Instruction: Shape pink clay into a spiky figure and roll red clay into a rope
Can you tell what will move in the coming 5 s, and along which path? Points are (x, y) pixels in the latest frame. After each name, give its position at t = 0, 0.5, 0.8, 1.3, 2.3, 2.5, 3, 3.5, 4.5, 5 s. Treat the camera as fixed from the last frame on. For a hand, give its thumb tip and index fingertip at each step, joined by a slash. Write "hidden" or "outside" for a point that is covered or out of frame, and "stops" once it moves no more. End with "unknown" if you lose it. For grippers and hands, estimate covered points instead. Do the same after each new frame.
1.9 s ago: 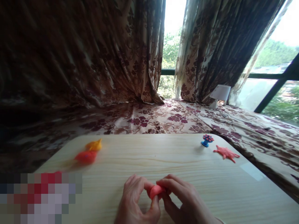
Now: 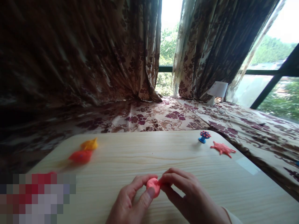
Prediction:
pink clay ball: (153, 186) (152, 186) (152, 187) (137, 176) (136, 184) stops
blue clay mushroom with pink dots: (204, 137) (204, 137) (204, 137) (204, 137) (204, 137) (204, 137) (204, 136) (175, 143) (160, 161) (167, 144)
small pink clay bit: hidden hidden hidden (169, 166) (182, 170) (163, 168) (150, 162) (152, 147) (144, 148) (144, 150)
left hand: (156, 186)/(160, 174) (154, 187)/(159, 175) (156, 186)/(158, 179) (140, 176)/(143, 171) (183, 170)/(184, 172) (167, 167)/(164, 171) (154, 165)/(151, 165) (155, 148)/(153, 150) (145, 148)/(146, 150) (146, 150)/(146, 152)
right hand: (162, 186)/(158, 189) (163, 186)/(156, 188) (164, 183)/(161, 189) (169, 168)/(166, 170) (184, 177)/(177, 172) (211, 149)/(213, 132) (202, 134)/(201, 129) (176, 145)/(174, 137) (170, 162)/(156, 154) (164, 147)/(162, 138)

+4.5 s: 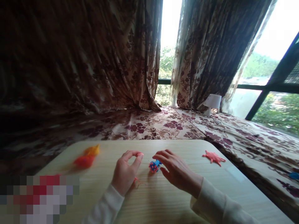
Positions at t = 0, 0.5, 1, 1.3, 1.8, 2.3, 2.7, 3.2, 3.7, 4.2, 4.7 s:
blue clay mushroom with pink dots: (155, 166) (162, 152) (162, 154) (162, 153) (161, 155) (162, 155) (162, 155) (162, 155) (162, 155) (164, 151) (179, 148)
small pink clay bit: (141, 154) (141, 156) (143, 157) (143, 158) (144, 159) (144, 160) (158, 171) (160, 172) (158, 172) (151, 165) (152, 165)
right hand: (163, 167)/(151, 159) (159, 154)/(158, 146) (161, 153)/(161, 148) (160, 153)/(159, 149) (160, 153)/(159, 149) (169, 158)/(164, 146) (161, 177)/(158, 177) (163, 173)/(162, 177) (165, 170)/(163, 165) (165, 151)/(165, 144) unknown

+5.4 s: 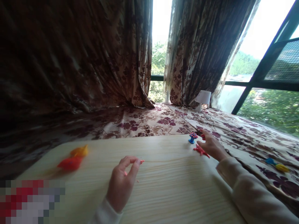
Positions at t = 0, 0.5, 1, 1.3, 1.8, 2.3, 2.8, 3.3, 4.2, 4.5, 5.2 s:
pink clay ball: (119, 176) (119, 176) (121, 176) (140, 166) (142, 173) (142, 173) (139, 173) (143, 175) (130, 189) (125, 188) hidden
red clay lump: (32, 185) (32, 185) (32, 185) (32, 185) (32, 185) (32, 185) (32, 185) (32, 185) (25, 193) outside (138, 172)
small pink clay bit: (142, 161) (135, 164) hidden hidden hidden hidden hidden hidden hidden hidden hidden
left hand: (141, 161)/(142, 164) (134, 161)/(137, 164) (124, 177)/(128, 173) (143, 166)/(146, 164) (144, 173)/(146, 167) (145, 172)/(151, 174) (141, 169)/(145, 166) (145, 171)/(149, 180) (26, 182)/(30, 177) (17, 180)/(23, 175) (140, 162)/(141, 157)
right hand: (196, 140)/(196, 133) (138, 167)/(133, 168) (133, 170)/(126, 174) (145, 169)/(141, 165) (149, 177)/(146, 180) (149, 177)/(147, 179) (148, 184)/(145, 175) (147, 182)/(143, 170) (127, 184)/(128, 190) (125, 181)/(123, 183) (145, 179)/(140, 177)

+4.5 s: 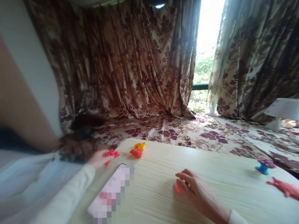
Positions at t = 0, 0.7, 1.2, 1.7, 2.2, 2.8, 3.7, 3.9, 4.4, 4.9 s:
pink clay ball: (179, 186) hidden hidden hidden (181, 180) stops
red clay lump: (111, 156) (190, 178) (179, 192) (207, 181) (199, 184) (189, 188) (184, 192) (188, 189) (198, 182) (199, 182)
left hand: (118, 153)/(119, 151) (192, 168)/(192, 164) (178, 158)/(182, 175) (186, 162)/(208, 174) (191, 170)/(210, 185) (192, 168)/(189, 189) (187, 163)/(186, 185) (180, 162)/(182, 183) (200, 177)/(204, 173) (199, 172)/(196, 172)
right hand: (179, 180)/(176, 182) (200, 185)/(195, 181) (200, 195)/(191, 184) (210, 183)/(200, 176) (198, 187)/(199, 203) (195, 196)/(191, 181) (209, 187)/(200, 175) (205, 189)/(197, 177) (205, 184)/(198, 178) (206, 185)/(201, 174)

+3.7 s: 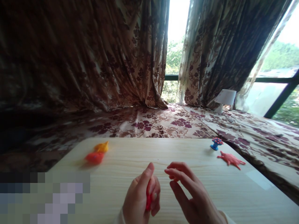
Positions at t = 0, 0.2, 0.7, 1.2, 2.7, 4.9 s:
red clay lump: (149, 198) (154, 192) (165, 179) (166, 179) (166, 188) (171, 190)
left hand: (152, 163)/(150, 192) (146, 161)/(146, 189) (166, 175)/(170, 168) (164, 171)/(163, 170) (165, 188)/(176, 180) (159, 166)/(173, 174)
right hand: (175, 184)/(166, 174) (171, 189)/(162, 179) (171, 181)/(164, 178) (171, 184)/(166, 172) (171, 190)/(167, 178) (163, 189)/(163, 170)

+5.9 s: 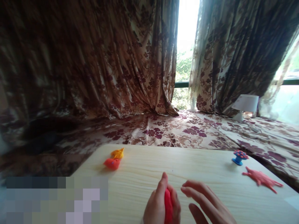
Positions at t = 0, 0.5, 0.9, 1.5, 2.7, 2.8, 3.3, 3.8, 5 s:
red clay lump: (168, 205) (172, 198) (168, 204) (171, 198) (167, 199) (164, 205) (190, 201) (218, 208) (177, 199)
left hand: (167, 172)/(176, 198) (176, 181)/(179, 183) (166, 174)/(168, 207) (176, 182)/(177, 182) (171, 176)/(171, 193) (167, 173)/(166, 202) (171, 175)/(197, 188) (159, 172)/(167, 173) (174, 182)/(183, 180)
right hand: (191, 202)/(183, 189) (197, 201)/(187, 189) (196, 203)/(186, 192) (200, 198)/(189, 185) (199, 201)/(187, 194) (198, 201)/(187, 195) (188, 207)/(179, 196) (207, 180)/(209, 204) (186, 211)/(178, 196)

